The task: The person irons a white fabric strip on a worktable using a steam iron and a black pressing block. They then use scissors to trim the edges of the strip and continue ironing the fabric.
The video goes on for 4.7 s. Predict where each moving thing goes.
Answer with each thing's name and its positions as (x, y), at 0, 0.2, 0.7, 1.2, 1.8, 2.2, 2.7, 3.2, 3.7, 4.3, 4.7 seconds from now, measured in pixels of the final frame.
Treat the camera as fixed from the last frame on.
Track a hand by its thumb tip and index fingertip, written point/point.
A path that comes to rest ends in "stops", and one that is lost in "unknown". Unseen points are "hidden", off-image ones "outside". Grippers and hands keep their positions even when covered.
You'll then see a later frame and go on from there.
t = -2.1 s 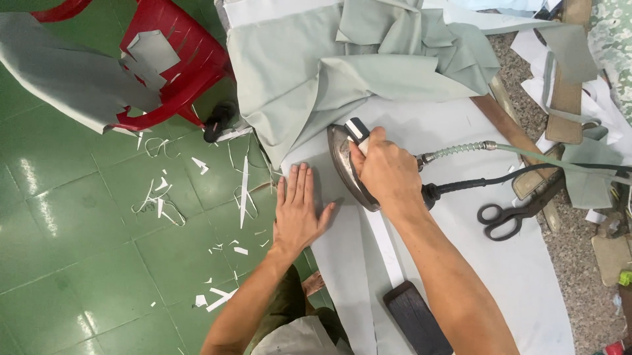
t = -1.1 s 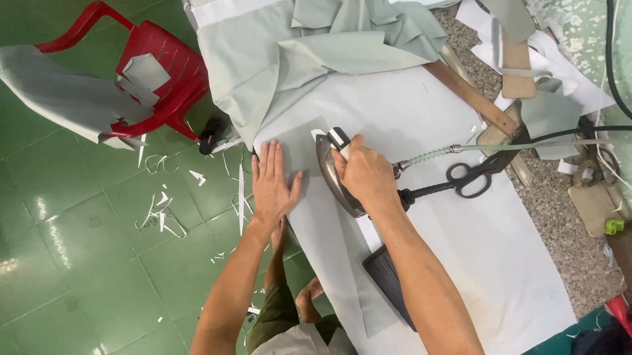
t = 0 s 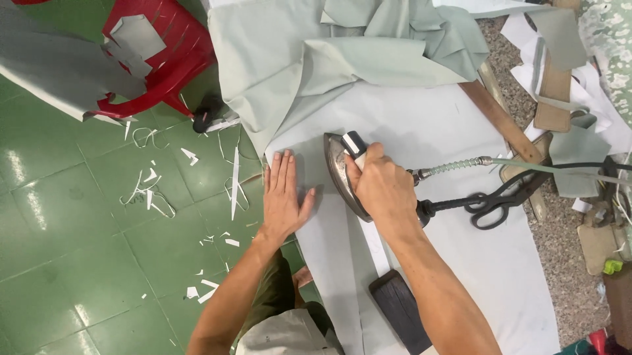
steam iron: (355, 177) (351, 170) (344, 153) (350, 172) (353, 179) (348, 167) (345, 151) (351, 171) (360, 189) (355, 182) (353, 183)
left hand: (314, 191)/(294, 158) (314, 191)/(293, 158) (315, 192)/(293, 157) (289, 167)/(251, 145) (296, 156)/(258, 140) (292, 155)/(259, 139) stops
right hand: (346, 160)/(374, 162) (343, 151)/(371, 154) (336, 134)/(365, 134) (339, 145)/(366, 149) (342, 158)/(368, 163) (339, 147)/(366, 149) (334, 130)/(363, 131) (341, 145)/(366, 149) (348, 166)/(371, 173) (346, 159)/(369, 166) (346, 160)/(370, 167)

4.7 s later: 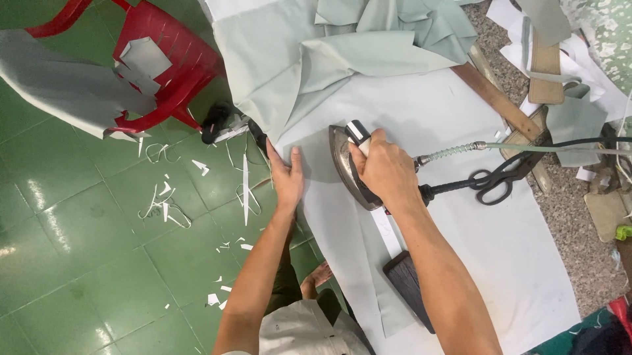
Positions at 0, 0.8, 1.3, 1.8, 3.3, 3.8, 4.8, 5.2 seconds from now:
steam iron: (359, 168) (358, 167) (359, 168) (361, 168) (352, 148) (353, 147) (359, 163) (358, 162)
black pressing block: (411, 291) (411, 291) (413, 289) (412, 289) (412, 285) (412, 285) (419, 290) (404, 275)
left hand: (298, 150)/(268, 139) (278, 156)/(261, 142) (418, 307)/(426, 291) (425, 314)/(434, 287) (400, 260)/(397, 230) (399, 259)/(395, 230) (429, 310)/(435, 275) (395, 283)/(420, 274)
right hand: (350, 147)/(374, 151) (349, 146)/(374, 152) (366, 152)/(376, 138) (379, 149)/(372, 138) (345, 128)/(371, 131) (345, 123)/(370, 126) (351, 141)/(376, 144) (352, 141)/(377, 146)

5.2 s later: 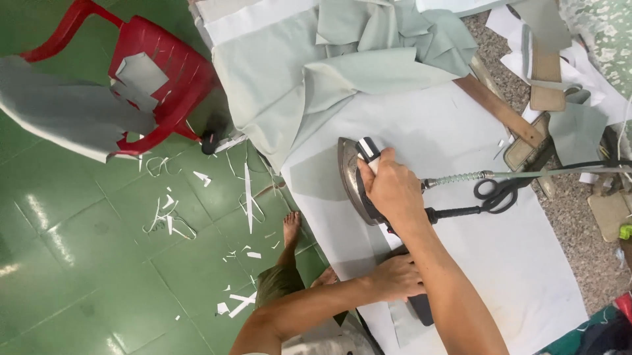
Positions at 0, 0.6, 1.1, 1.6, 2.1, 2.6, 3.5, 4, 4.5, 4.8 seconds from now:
steam iron: (366, 183) (366, 177) (365, 178) (365, 177) (369, 183) (370, 190) (359, 170) (364, 182) stops
left hand: (406, 294)/(431, 286) (405, 303)/(421, 275) (403, 305)/(424, 276) (402, 303)/(425, 277) (409, 281)/(405, 271) (338, 196)/(318, 173) (337, 196)/(312, 169) (420, 304)/(426, 280) (433, 314)/(442, 274) (430, 317)/(442, 274)
right hand: (359, 163)/(384, 166) (367, 174)/(382, 166) (372, 177)/(386, 170) (364, 171)/(383, 169) (363, 166)/(383, 167) (359, 171)/(383, 172) (349, 152)/(374, 154) (355, 158)/(377, 161) (355, 164)/(379, 167) (356, 165)/(379, 167)

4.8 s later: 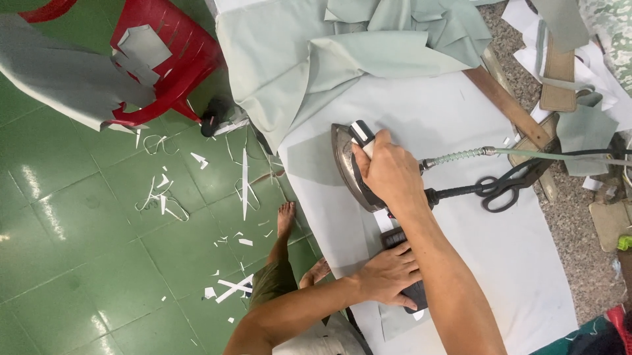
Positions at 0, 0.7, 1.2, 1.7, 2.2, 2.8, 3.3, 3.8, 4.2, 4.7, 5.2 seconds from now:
steam iron: (362, 168) (362, 168) (360, 160) (361, 154) (360, 150) stops
black pressing block: (407, 269) (402, 261) (401, 255) (396, 253) (409, 250) (410, 249) (410, 249) (408, 252) stops
left hand: (418, 310)/(435, 268) (394, 283)/(425, 268) (403, 279)/(416, 260) (402, 273)/(410, 258) (404, 271)/(415, 257) (409, 269)/(423, 257) (410, 267)/(428, 256) (410, 266)/(424, 257) (409, 267)/(423, 257) (410, 264)/(423, 256) (400, 258)/(404, 256)
right hand: (355, 146)/(380, 151) (353, 146)/(377, 154) (348, 142)/(375, 147) (348, 136)/(370, 141) (346, 137)/(370, 141) (346, 134)/(368, 138) (346, 134)/(369, 139) (345, 135)/(369, 139) (344, 136)/(369, 140) (344, 137)/(368, 141) (343, 143)/(367, 141)

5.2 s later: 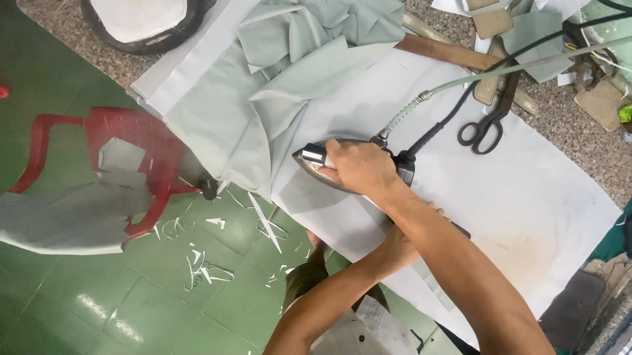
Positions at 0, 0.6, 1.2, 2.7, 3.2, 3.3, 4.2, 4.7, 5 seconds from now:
steam iron: (341, 166) (425, 192) (394, 209) (433, 245) (453, 261) (459, 263) (462, 257) (466, 261) (493, 291)
black pressing block: (432, 223) (311, 158) (307, 155) (327, 161) (348, 179) (349, 179) (317, 148) (337, 160) (408, 222)
left hand: (427, 230)/(430, 226) (308, 182)/(329, 151) (300, 176)/(327, 145) (324, 178)/(346, 154) (346, 195)/(370, 173) (344, 196)/(369, 173) (308, 168)/(335, 138) (331, 180)/(357, 152) (401, 242)/(428, 217)
right hand: (320, 171)/(340, 159) (410, 200)/(432, 184) (382, 213)/(395, 197) (428, 246)/(446, 239) (448, 263)/(467, 255) (455, 267)/(474, 260) (450, 263)/(473, 257) (451, 266)/(473, 262) (493, 289)/(514, 290)

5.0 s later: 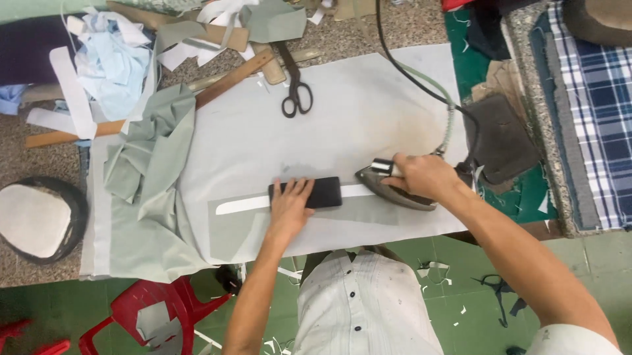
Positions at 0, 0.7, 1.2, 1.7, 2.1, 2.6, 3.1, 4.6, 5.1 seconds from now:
steam iron: (403, 183) (502, 130) (495, 129) stops
black pressing block: (305, 194) (383, 184) (326, 182) (222, 171) (218, 136) stops
large black scissors: (293, 79) (293, 79) (293, 79) (295, 76) (300, 96) (313, 107) (382, 177) (387, 203) (361, 206)
left hand: (312, 211)/(313, 179) (393, 199)/(393, 172) (327, 197)/(333, 169) (223, 187)/(221, 158) (222, 189)/(210, 174) (227, 214)/(196, 197) (356, 223)/(335, 207) (374, 230)/(351, 220) (376, 229)/(353, 220)
right hand: (384, 185)/(404, 171) (497, 134)/(534, 110) (383, 129)/(382, 115) (300, 109)/(308, 81) (305, 129)/(321, 108) (317, 146)/(325, 135) (415, 195)/(411, 192) (418, 213)/(427, 213) (389, 215)/(395, 215)

